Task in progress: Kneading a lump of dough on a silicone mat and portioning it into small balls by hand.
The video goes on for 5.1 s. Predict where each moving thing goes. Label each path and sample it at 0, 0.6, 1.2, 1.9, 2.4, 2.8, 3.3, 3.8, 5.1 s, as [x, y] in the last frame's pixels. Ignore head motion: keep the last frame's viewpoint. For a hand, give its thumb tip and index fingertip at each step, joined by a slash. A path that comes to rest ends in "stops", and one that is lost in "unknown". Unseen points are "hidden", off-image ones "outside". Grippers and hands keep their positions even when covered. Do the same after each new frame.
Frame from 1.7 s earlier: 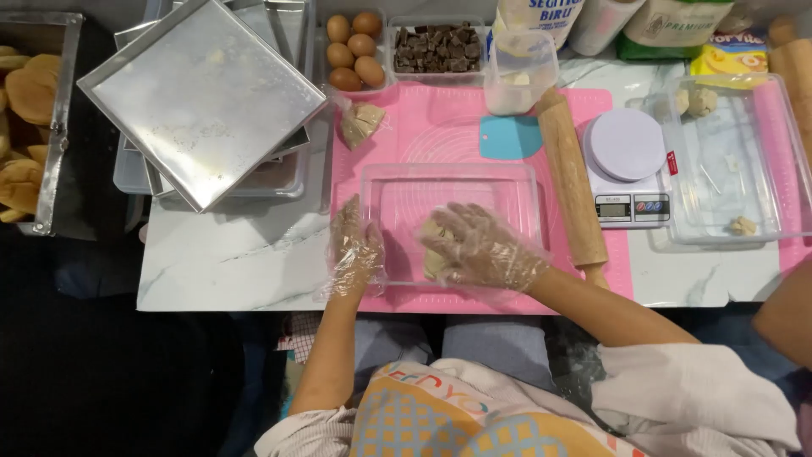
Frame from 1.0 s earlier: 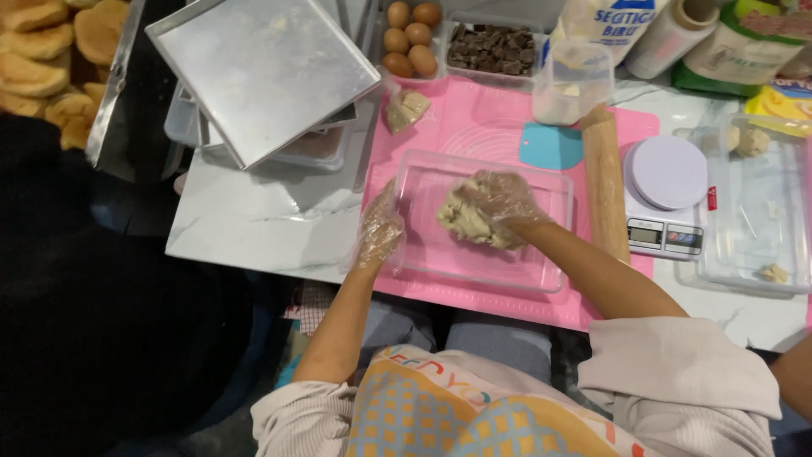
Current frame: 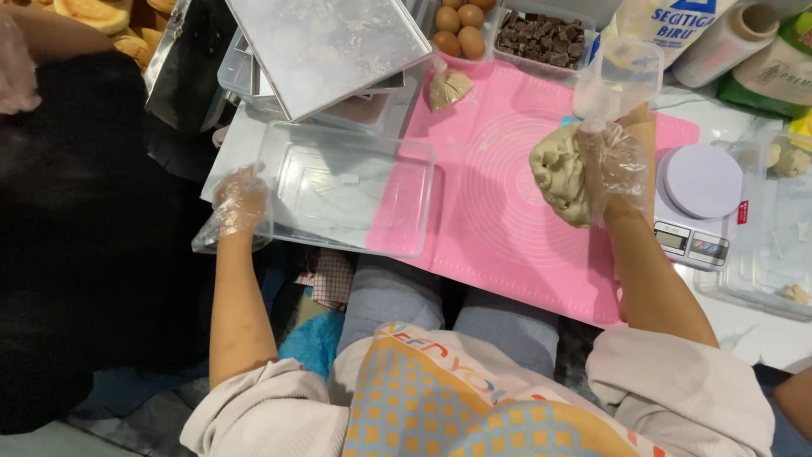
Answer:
large lump of dough: [568, 175] [505, 191] [528, 187] [517, 184] [522, 186] [543, 164] [543, 164] [543, 164] [521, 184]
clear rectangular plastic container: [345, 192] [318, 180] [316, 173] stops
left hand: [258, 194]/[256, 195] [261, 143]/[231, 133] [524, 193]/[530, 170] [492, 149]/[492, 165] [498, 150]/[499, 138] [539, 126]/[534, 99] [619, 202]/[604, 197] [606, 245]/[604, 232] [521, 178]/[515, 182]
right hand: [581, 126]/[585, 138] [486, 195]/[489, 186] [512, 196]/[521, 183] [541, 173]/[548, 152] [611, 151]/[609, 125] [745, 162]/[683, 100] [638, 150]/[636, 115] [689, 148]/[625, 96] [524, 170]/[525, 168]

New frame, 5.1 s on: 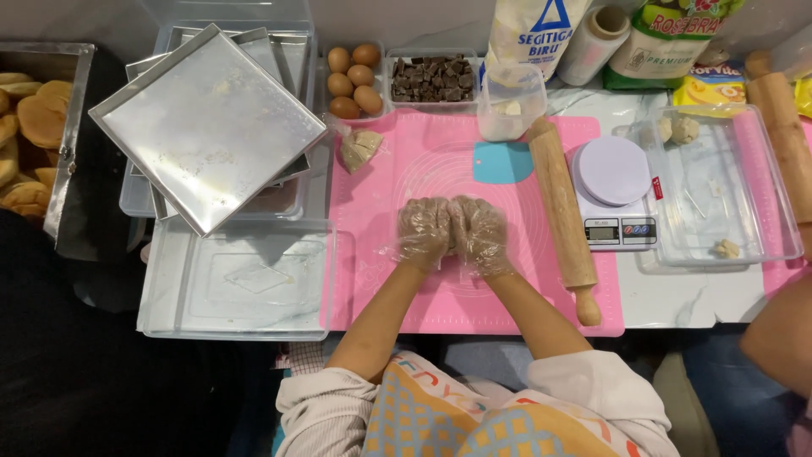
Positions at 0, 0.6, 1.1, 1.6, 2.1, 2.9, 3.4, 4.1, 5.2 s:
large lump of dough: [452, 226] [449, 225] [437, 230] [444, 224] [502, 197] [466, 237] [473, 228] [472, 218] [529, 189]
left hand: [452, 217]/[449, 220] [421, 194]/[421, 210] [363, 200]/[376, 173] [360, 230]/[354, 211] [362, 240]/[361, 216] [418, 232]/[415, 199] [462, 203]/[454, 220] [451, 185]/[440, 183] [388, 218]/[383, 195]
right hand: [450, 212]/[452, 208] [471, 185]/[455, 208] [466, 208]/[488, 174] [419, 266]/[396, 222] [488, 209]/[498, 149] [473, 218]/[487, 188] [482, 204]/[486, 209] [489, 197]/[491, 182] [524, 199]/[545, 133]

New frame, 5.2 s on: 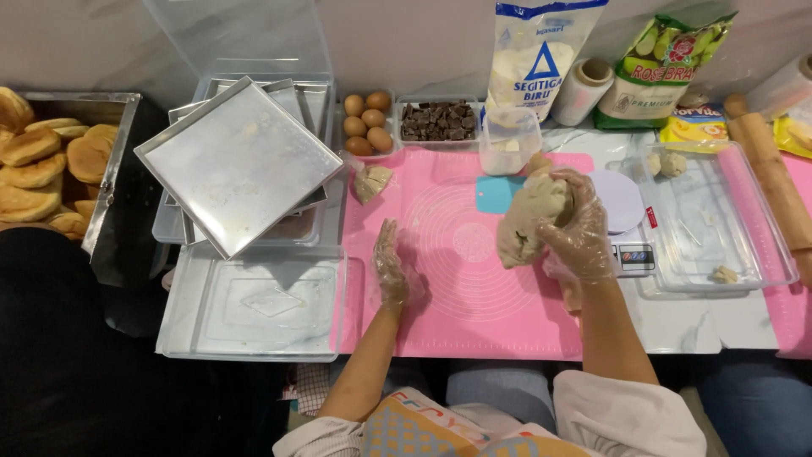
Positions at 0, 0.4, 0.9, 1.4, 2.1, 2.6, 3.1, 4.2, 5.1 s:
large lump of dough: [534, 220] [461, 235] [454, 246] [460, 245] [452, 247] [463, 238] [462, 237] [469, 260] [435, 273]
left hand: [403, 249]/[398, 227] [401, 242]/[392, 224] [394, 243]/[398, 221] [417, 237]/[395, 231] [416, 243]/[397, 229] [411, 241]/[397, 234] [425, 254]/[402, 217] [399, 231]/[389, 210] [414, 239]/[421, 231]
right hand: [530, 228]/[546, 170] [474, 229]/[476, 203] [435, 220]/[451, 223] [459, 221]/[467, 213] [437, 246]/[461, 230] [464, 204]/[478, 214] [497, 200]/[500, 225] [508, 218]/[517, 217] [484, 230]/[462, 258]

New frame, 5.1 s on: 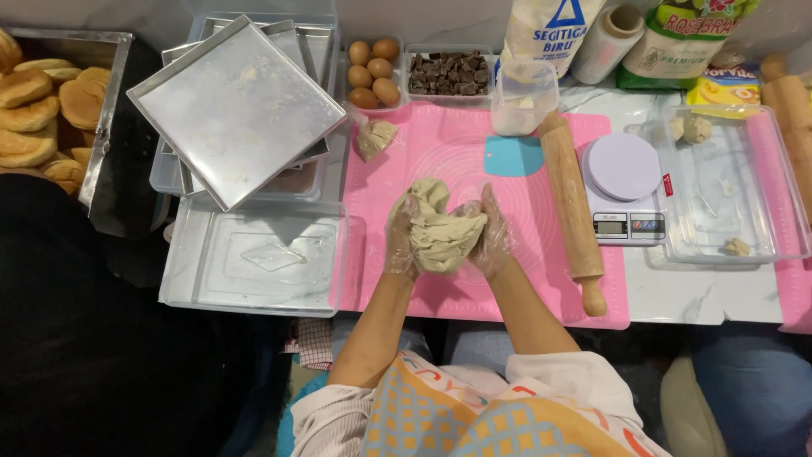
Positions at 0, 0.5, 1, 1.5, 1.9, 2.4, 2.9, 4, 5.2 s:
large lump of dough: [439, 228] [444, 226] [459, 219] [454, 216] [455, 215] [455, 201] [452, 192] [445, 196] [445, 196]
left hand: [419, 192]/[426, 186] [432, 209]/[430, 183] [373, 193]/[377, 160] [410, 179]/[408, 137] [451, 216]/[448, 195] [440, 183]/[430, 187] [421, 171]/[416, 149] [359, 180]/[371, 140] [488, 252]/[478, 218]
right hand: [493, 186]/[467, 215] [469, 203]/[460, 208] [502, 180]/[481, 203] [468, 187]/[481, 157] [452, 209]/[464, 181] [456, 189]/[469, 192] [474, 164]/[475, 157] [402, 270]/[399, 240] [549, 159]/[498, 131]

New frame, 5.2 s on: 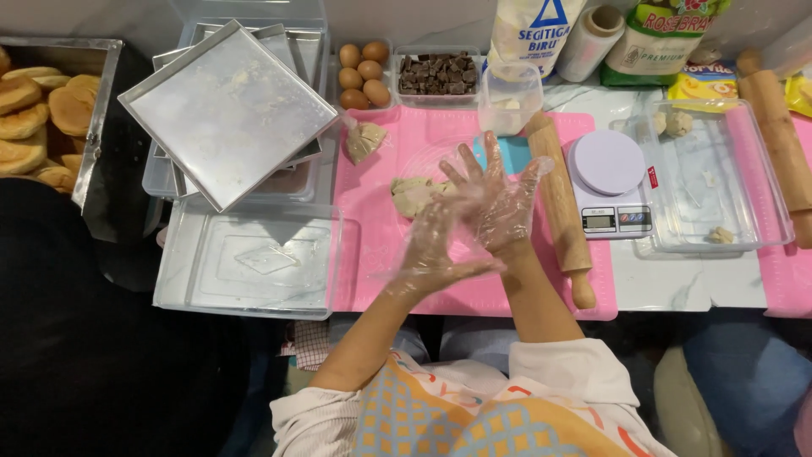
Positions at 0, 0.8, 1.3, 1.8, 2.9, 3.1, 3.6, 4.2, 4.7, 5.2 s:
left hand: [486, 254]/[475, 220] [509, 257]/[510, 243] [495, 239]/[500, 227] [480, 236]/[468, 219] [392, 229]/[371, 207] stops
right hand: [543, 161]/[492, 133] [576, 172]/[508, 126] [584, 175]/[508, 125] [490, 181]/[470, 149] [398, 207]/[414, 169] [402, 202]/[412, 180] [409, 200]/[420, 175] [495, 101]/[507, 97] [499, 107]/[510, 92] [445, 154]/[432, 149]

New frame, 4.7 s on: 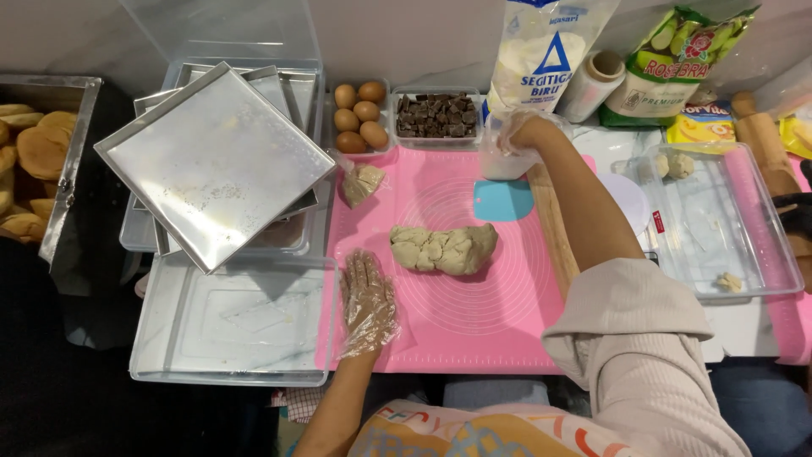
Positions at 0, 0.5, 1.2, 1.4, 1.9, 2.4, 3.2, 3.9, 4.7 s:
large lump of dough: [443, 249] [443, 249] [443, 249] [443, 249] [444, 247] [443, 251] [438, 265] stops
left hand: [390, 280]/[368, 255] [392, 286]/[368, 261] [391, 287]/[369, 261] [391, 288]/[369, 262] [389, 285]/[366, 261] [387, 285]/[366, 262] [386, 293]/[363, 266] [473, 314]/[468, 307] [386, 308]/[362, 282]
right hand: [500, 153]/[510, 138] [453, 218]/[439, 212] [447, 223]/[444, 218] [461, 230]/[458, 224] [411, 281]/[414, 246] [408, 258]/[414, 219] [529, 200]/[483, 165] [467, 243]/[455, 213] [409, 292]/[415, 251]

